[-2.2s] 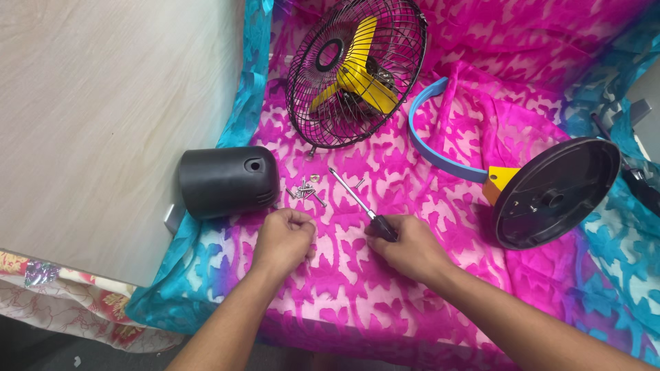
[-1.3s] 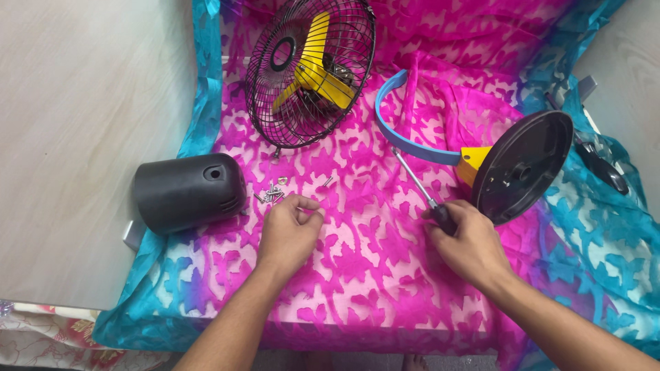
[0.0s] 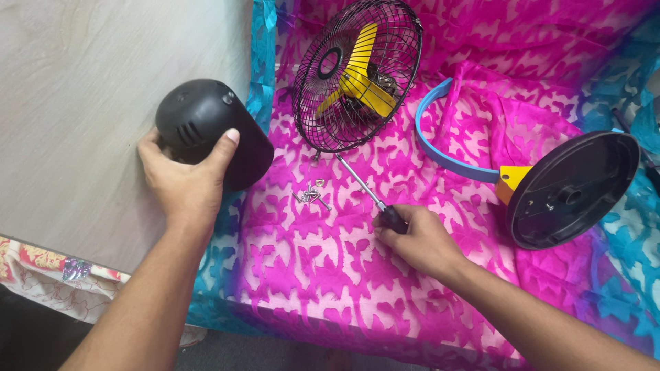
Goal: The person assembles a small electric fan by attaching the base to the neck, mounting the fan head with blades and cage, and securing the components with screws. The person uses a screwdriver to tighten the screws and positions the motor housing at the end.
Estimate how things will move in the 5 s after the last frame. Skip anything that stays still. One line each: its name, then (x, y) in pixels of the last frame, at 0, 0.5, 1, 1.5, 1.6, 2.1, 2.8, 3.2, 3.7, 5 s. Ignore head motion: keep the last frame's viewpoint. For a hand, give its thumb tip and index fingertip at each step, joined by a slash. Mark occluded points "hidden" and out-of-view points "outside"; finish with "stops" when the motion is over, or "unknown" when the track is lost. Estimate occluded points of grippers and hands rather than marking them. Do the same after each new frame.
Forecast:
black motor housing: (214, 134) (241, 183) (242, 192) stops
black-handled screwdriver: (388, 213) (391, 215) (394, 229) (397, 236) (397, 237) (403, 240) (480, 201) (563, 212) outside outside
round black fan base with blue arm: (571, 191) (571, 191) (571, 191) (571, 191) (571, 191) (571, 191) (571, 191) (571, 191) (579, 211) (583, 148)
small silver screw: hidden hidden hidden hidden hidden hidden (435, 202) (510, 217) (603, 229) (637, 172)
left hand: (234, 132)/(162, 123) (269, 192)/(182, 160) (314, 210)/(307, 191) (309, 202)/(305, 196) (310, 202)/(308, 199) (310, 205)/(301, 205) (434, 207)/(430, 195) (502, 216)/(497, 207) (554, 248)/(512, 191) (552, 138)/(547, 130)
right hand: (381, 233)/(379, 227) (384, 236)/(383, 232) (384, 249)/(384, 244) (389, 258)/(387, 251) (391, 260)/(388, 253) (396, 262)/(393, 252) (445, 210)/(449, 223) (521, 226)/(511, 226) (612, 240)/(606, 235) (650, 175)/(639, 178)

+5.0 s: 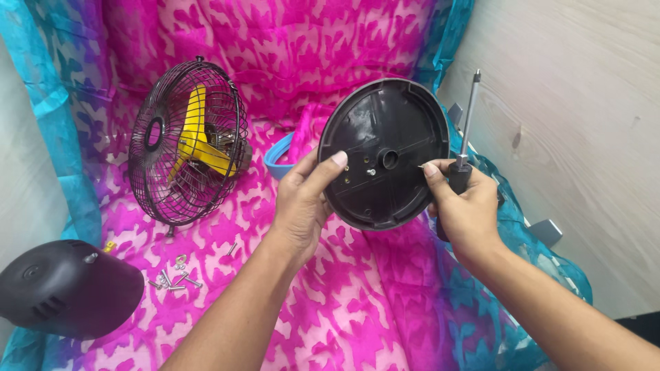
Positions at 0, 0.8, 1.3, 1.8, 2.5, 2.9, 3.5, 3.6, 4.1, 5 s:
black-handled screwdriver: (460, 169) (459, 157) (458, 146) (459, 143) (404, 167) (405, 164) (401, 178) (401, 178) (403, 187) (405, 198)
round black fan base with blue arm: (384, 155) (383, 145) (379, 139) (378, 141) (390, 140) (397, 151) (402, 154) (401, 153) (400, 153) (391, 165)
small silver screw: (421, 167) (420, 162) (418, 152) (419, 148) hidden hidden hidden hidden hidden (374, 198)
left hand: (335, 158)/(343, 149) (314, 126)/(335, 135) (335, 142)/(338, 135) (309, 121)/(338, 138) (334, 129)/(352, 139) (343, 141)/(354, 150) (359, 152)/(356, 156) (359, 151)/(357, 156) (359, 151)/(355, 156) (360, 181)/(347, 167)
right hand: (427, 168)/(425, 170) (426, 158)/(424, 168) (426, 149)/(426, 158) (427, 150)/(427, 157) (371, 176)/(373, 178) (368, 179)/(377, 190) (381, 180)/(394, 194) (381, 178)/(395, 195) (376, 187)/(396, 194) (379, 214)/(384, 209)

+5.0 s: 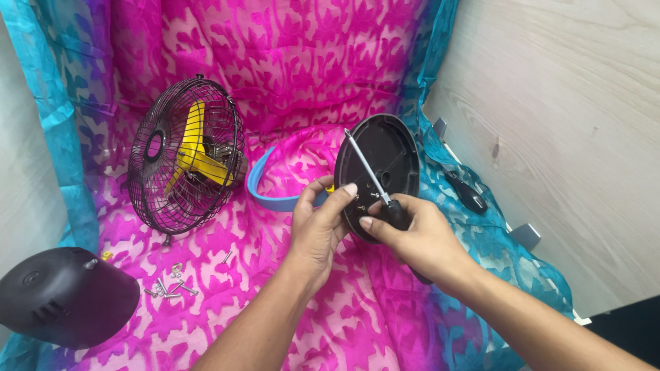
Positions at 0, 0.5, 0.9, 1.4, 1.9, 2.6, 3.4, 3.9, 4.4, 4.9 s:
black-handled screwdriver: (391, 207) (418, 235) (443, 252) (441, 249) (439, 245) (426, 262) (418, 263) stops
round black fan base with blue arm: (377, 176) (377, 180) (375, 178) (378, 185) (380, 193) (373, 208) stops
small silver screw: (362, 207) (362, 211) (362, 210) (367, 215) (369, 222) (360, 236) (354, 239) stops
left hand: (348, 191)/(336, 179) (364, 219)/(335, 183) (364, 215)/(334, 182) (365, 222)/(337, 185) (366, 232)/(340, 190) (340, 206)/(335, 210) (332, 215)/(342, 215) stops
right hand: (366, 222)/(371, 218) (432, 269)/(413, 243) (459, 280)/(446, 247) (460, 272)/(449, 239) (456, 245)/(456, 259) (452, 268)/(449, 278) (435, 271)/(447, 273) (451, 266)/(447, 285) (449, 259)/(449, 290) (450, 260)/(449, 293)

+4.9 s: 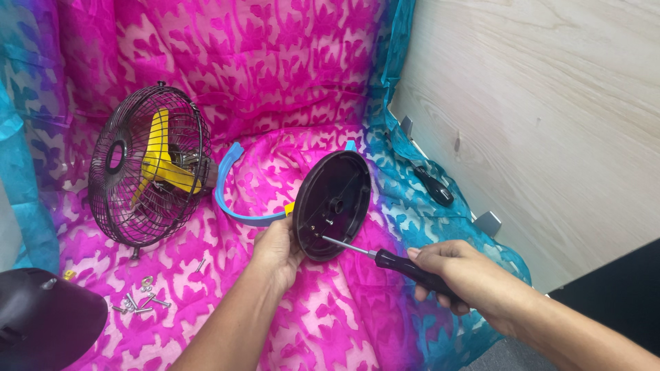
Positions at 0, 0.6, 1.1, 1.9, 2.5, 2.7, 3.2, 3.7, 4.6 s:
black-handled screwdriver: (383, 258) (383, 255) (379, 251) (375, 252) (375, 245) (376, 247) (379, 247) (379, 244) (374, 248)
round black fan base with blue arm: (332, 205) (331, 198) (328, 195) (330, 196) (326, 191) (327, 189) (327, 186) (326, 186) (326, 192)
small silver screw: (318, 235) (317, 229) (314, 226) stops
left hand: (297, 216)/(307, 215) (298, 208)/(306, 208) (294, 205)/(304, 205) (294, 201)/(304, 203) (292, 198)/(301, 199) (293, 198)/(301, 198) (292, 196)/(302, 195) (292, 197)/(303, 196) (294, 201)/(305, 200)
right hand: (410, 249)/(411, 281) (407, 247)/(407, 276) (405, 252)/(404, 265) (394, 278)/(398, 263) (396, 273)/(405, 257) (402, 251)/(405, 268) (401, 258)/(403, 269) (400, 256)/(404, 260) (392, 276)/(395, 253)

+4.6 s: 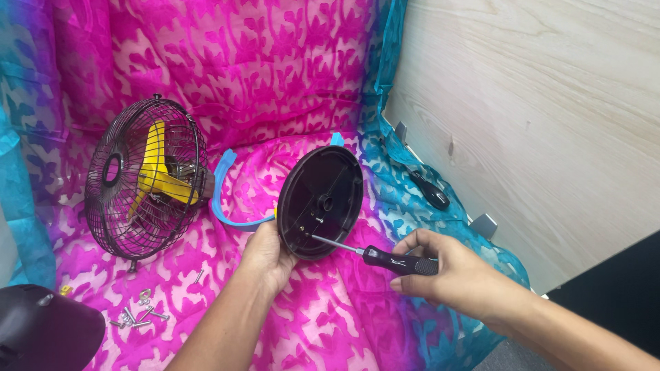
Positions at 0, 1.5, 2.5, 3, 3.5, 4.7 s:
black-handled screwdriver: (370, 256) (374, 252) (376, 251) (375, 251) (374, 251) (374, 242)
round black fan base with blue arm: (321, 202) (323, 192) (325, 181) (326, 185) (330, 188) (323, 183)
small silver screw: (307, 234) (308, 226) (308, 216) (307, 218) (312, 219) (302, 215)
left hand: (289, 212)/(301, 210) (289, 204)/(299, 203) (287, 192)/(296, 195) (289, 191)/(299, 192) (293, 192)/(303, 192) (285, 188)/(298, 188)
right hand: (389, 283)/(391, 259) (407, 278)/(395, 260) (389, 267)/(388, 261) (405, 263)/(404, 271) (394, 266)/(387, 254) (393, 256)/(392, 246)

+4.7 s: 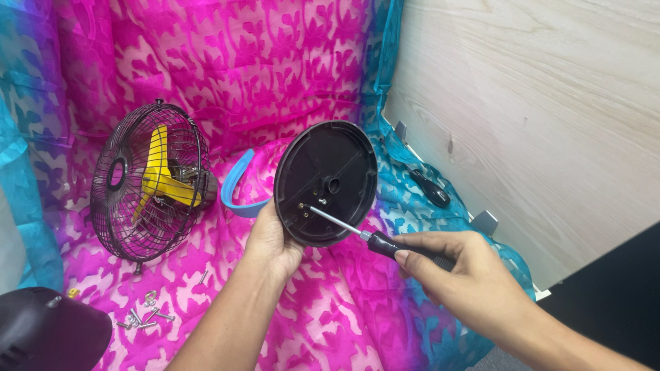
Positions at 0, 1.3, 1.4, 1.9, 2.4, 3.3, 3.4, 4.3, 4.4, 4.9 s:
black-handled screwdriver: (376, 241) (380, 243) (378, 240) (377, 239) (379, 238) (384, 243) (385, 247) (403, 252) (403, 251) (407, 254)
round black fan base with blue arm: (326, 183) (332, 189) (331, 188) (329, 184) (331, 184) (334, 183) (335, 185) (354, 195) (353, 192) (359, 186)
left hand: (288, 188)/(302, 188) (292, 187)/(305, 193) (291, 186)/(305, 193) (289, 182)/(303, 188) (292, 184)/(305, 189) (287, 189)/(306, 190) (288, 189)/(307, 193) (311, 189)/(320, 192) (310, 189)/(320, 192) (312, 182)/(324, 180)
right hand: (395, 255)/(395, 246) (408, 243)/(406, 261) (403, 262)/(407, 255) (405, 233)/(413, 262) (416, 238)/(416, 258) (409, 259)/(415, 266) (414, 260)/(410, 275) (426, 266)/(422, 264) (431, 262)/(433, 266) (420, 272)/(421, 265)

